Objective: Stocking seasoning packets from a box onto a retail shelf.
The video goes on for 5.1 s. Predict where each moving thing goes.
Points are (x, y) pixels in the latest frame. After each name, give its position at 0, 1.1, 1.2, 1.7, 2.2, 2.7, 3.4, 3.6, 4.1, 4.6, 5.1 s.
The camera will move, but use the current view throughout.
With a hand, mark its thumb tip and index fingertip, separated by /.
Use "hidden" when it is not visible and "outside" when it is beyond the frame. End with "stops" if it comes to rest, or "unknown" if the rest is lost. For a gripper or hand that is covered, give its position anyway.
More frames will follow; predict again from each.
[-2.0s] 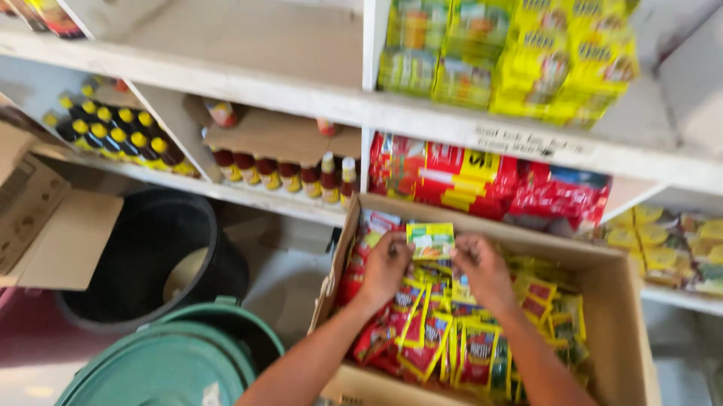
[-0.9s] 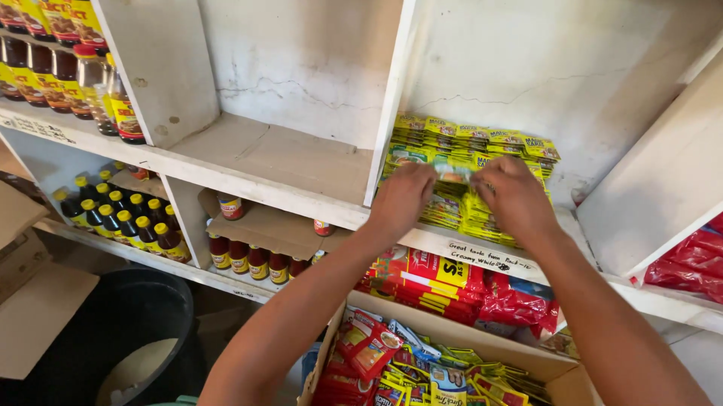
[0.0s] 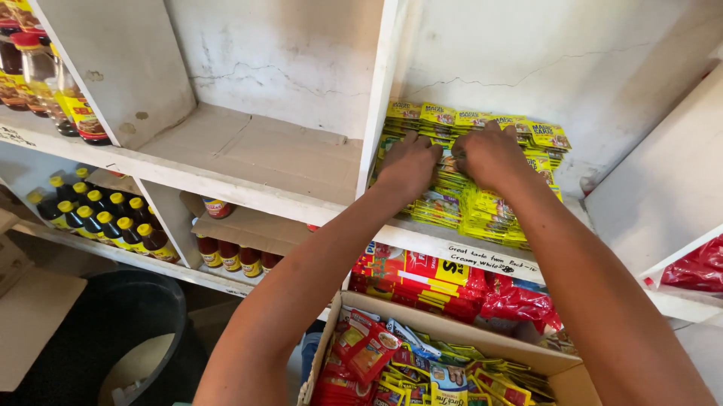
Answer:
yellow Magic Sarap sachet: hidden hidden hidden hidden hidden (448, 390) (454, 392) (447, 388) (431, 379) (440, 370) (439, 352)
yellow Magic Sarap sachet: hidden hidden hidden hidden (395, 391) (418, 375) (424, 373) (424, 366) hidden hidden hidden
left hand: (431, 168)/(432, 161) (359, 396)/(362, 390) outside outside outside/(398, 382) (419, 360)/(413, 355) (424, 366)/(414, 363) outside/(423, 396) (437, 368)/(432, 368) (445, 377)/(447, 362) (435, 355)/(439, 357)
right hand: (457, 166)/(458, 156) outside/(379, 401) outside (410, 388)/(408, 377) (458, 384)/(457, 373) (463, 381)/(462, 378) (464, 382)/(462, 378) (455, 396)/(461, 400) (450, 375)/(447, 371) (449, 369)/(442, 367) (456, 361)/(448, 356)

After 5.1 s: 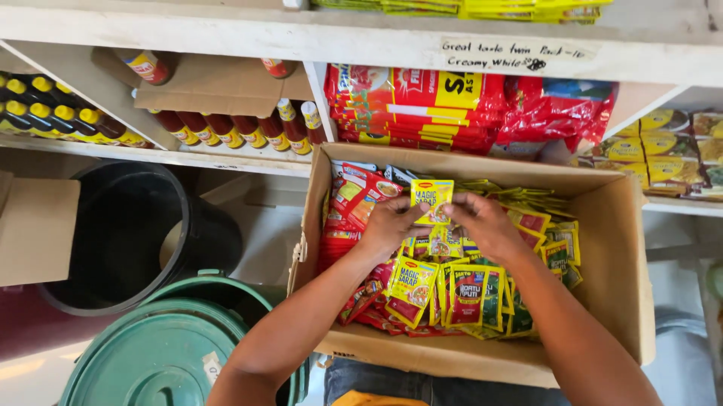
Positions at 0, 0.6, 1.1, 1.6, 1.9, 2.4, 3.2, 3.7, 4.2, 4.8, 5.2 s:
yellow Magic Sarap sachet: (430, 201) (422, 151) (440, 8) outside outside outside outside stops
yellow Magic Sarap sachet: hidden hidden hidden hidden hidden hidden hidden hidden (413, 225) (420, 217) (433, 211)
left hand: (425, 205)/(431, 206) (400, 185)/(401, 167) (409, 73)/(398, 35) outside outside outside (418, 159)/(418, 148) (418, 226)/(418, 219) (405, 234)/(405, 209) (420, 210)/(409, 213) (436, 222)/(437, 212)
right hand: (449, 207)/(442, 203) (446, 167)/(439, 159) (478, 55)/(473, 24) outside outside outside (430, 191)/(424, 184) (439, 234)/(441, 226) (434, 263)/(436, 253) (441, 241)/(443, 234) (445, 210)/(439, 211)

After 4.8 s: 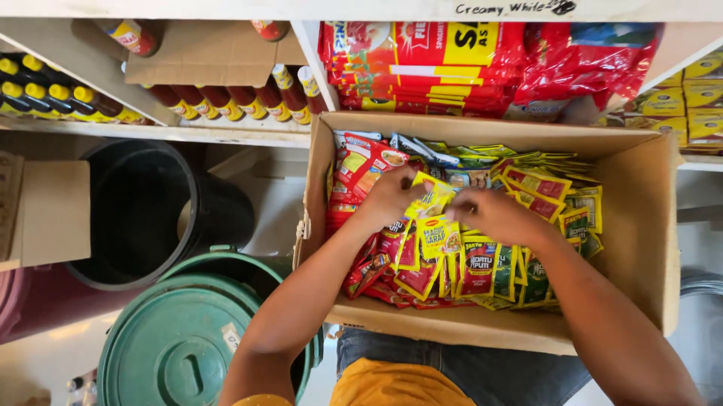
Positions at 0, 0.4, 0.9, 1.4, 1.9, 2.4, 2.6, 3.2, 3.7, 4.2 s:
yellow Magic Sarap sachet: (429, 195) (443, 189) (447, 186) (452, 166) (439, 131) outside outside outside outside hidden
left hand: (429, 188)/(418, 190) (445, 200)/(446, 190) (444, 182)/(451, 180) (440, 184)/(434, 169) (427, 172)/(418, 153) outside outside outside outside (452, 187)/(452, 175)
right hand: (450, 219)/(452, 212) (455, 188)/(449, 188) (453, 184)/(446, 182) (465, 176)/(460, 173) (466, 139)/(461, 130) outside outside outside outside (470, 204)/(468, 199)

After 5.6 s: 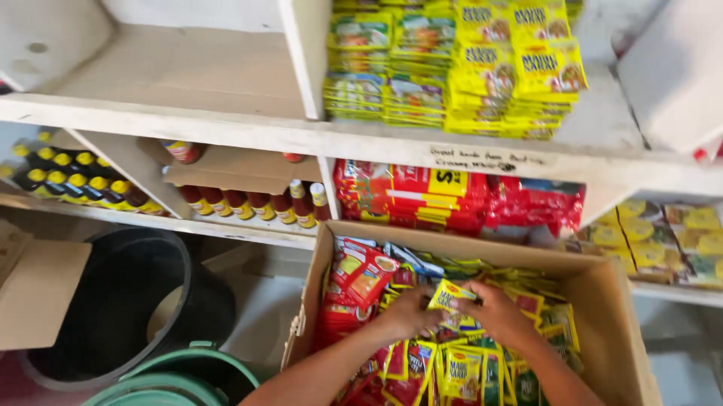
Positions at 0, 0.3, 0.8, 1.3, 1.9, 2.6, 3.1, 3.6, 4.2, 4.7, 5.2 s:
yellow Magic Sarap sachet: (450, 302) (445, 314) (437, 295) (445, 284) (446, 254) outside outside outside outside outside hidden
left hand: (446, 316)/(445, 304) (448, 321)/(451, 309) (426, 290)/(432, 296) (436, 286)/(429, 280) (431, 265)/(432, 262) (435, 44)/(437, 19) outside outside outside (459, 172)/(451, 160) (442, 291)/(439, 277)
right hand: (453, 304)/(453, 296) (446, 305)/(438, 301) (456, 297)/(453, 300) (461, 289)/(463, 282) (469, 264)/(464, 257) (497, 15)/(486, 14) outside outside outside (480, 163)/(473, 157) (456, 297)/(454, 291)

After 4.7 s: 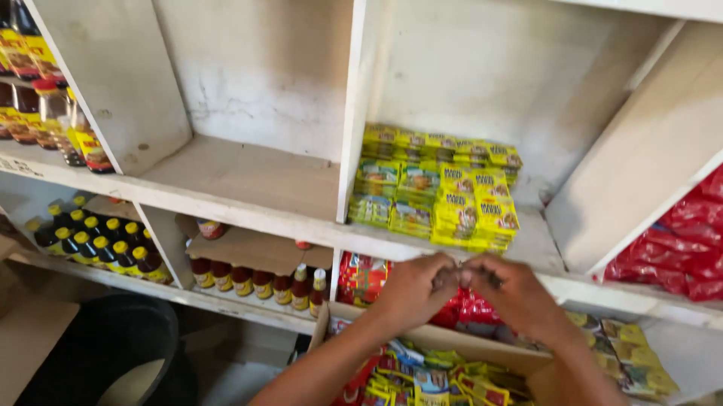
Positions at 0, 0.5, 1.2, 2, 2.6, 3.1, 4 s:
yellow Magic Sarap sachet: outside outside outside (442, 382) (433, 358) (441, 328) (482, 144)
left hand: (457, 279)/(451, 270) (436, 385)/(433, 373) outside (438, 392)/(436, 390) (432, 370)/(430, 369) (434, 359)/(433, 338) (467, 162)/(465, 161)
right hand: (470, 274)/(464, 269) (447, 395)/(445, 391) outside (443, 377)/(440, 374) (448, 373)/(450, 365) (457, 343)/(453, 336) (491, 161)/(495, 147)

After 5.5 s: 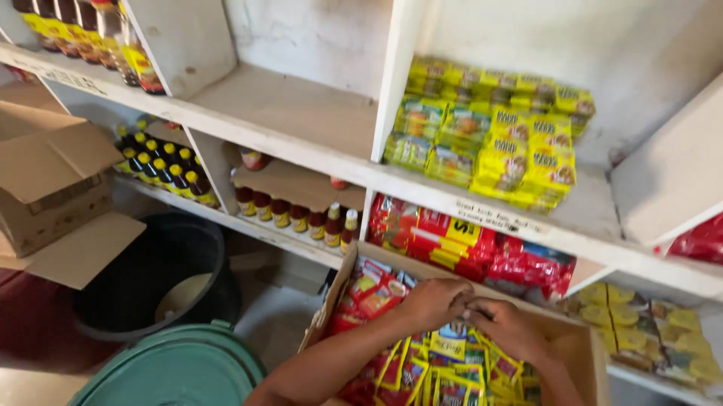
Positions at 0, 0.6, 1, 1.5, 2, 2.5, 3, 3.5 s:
yellow Magic Sarap sachet: hidden hidden hidden hidden hidden hidden (470, 332) (456, 349)
left hand: (464, 307)/(468, 293) (444, 334)/(444, 327) (439, 323)/(437, 317) (437, 324)/(432, 316) (438, 328)/(435, 318) (439, 328)/(435, 316) (448, 334)/(445, 323) (450, 339)/(442, 328)
right hand: (467, 316)/(464, 312) (473, 347)/(477, 342) (499, 339)/(501, 337) (531, 328)/(531, 327) (534, 331)/(535, 322) (505, 323)/(511, 321) (483, 332)/(487, 325) (461, 369)/(468, 357)

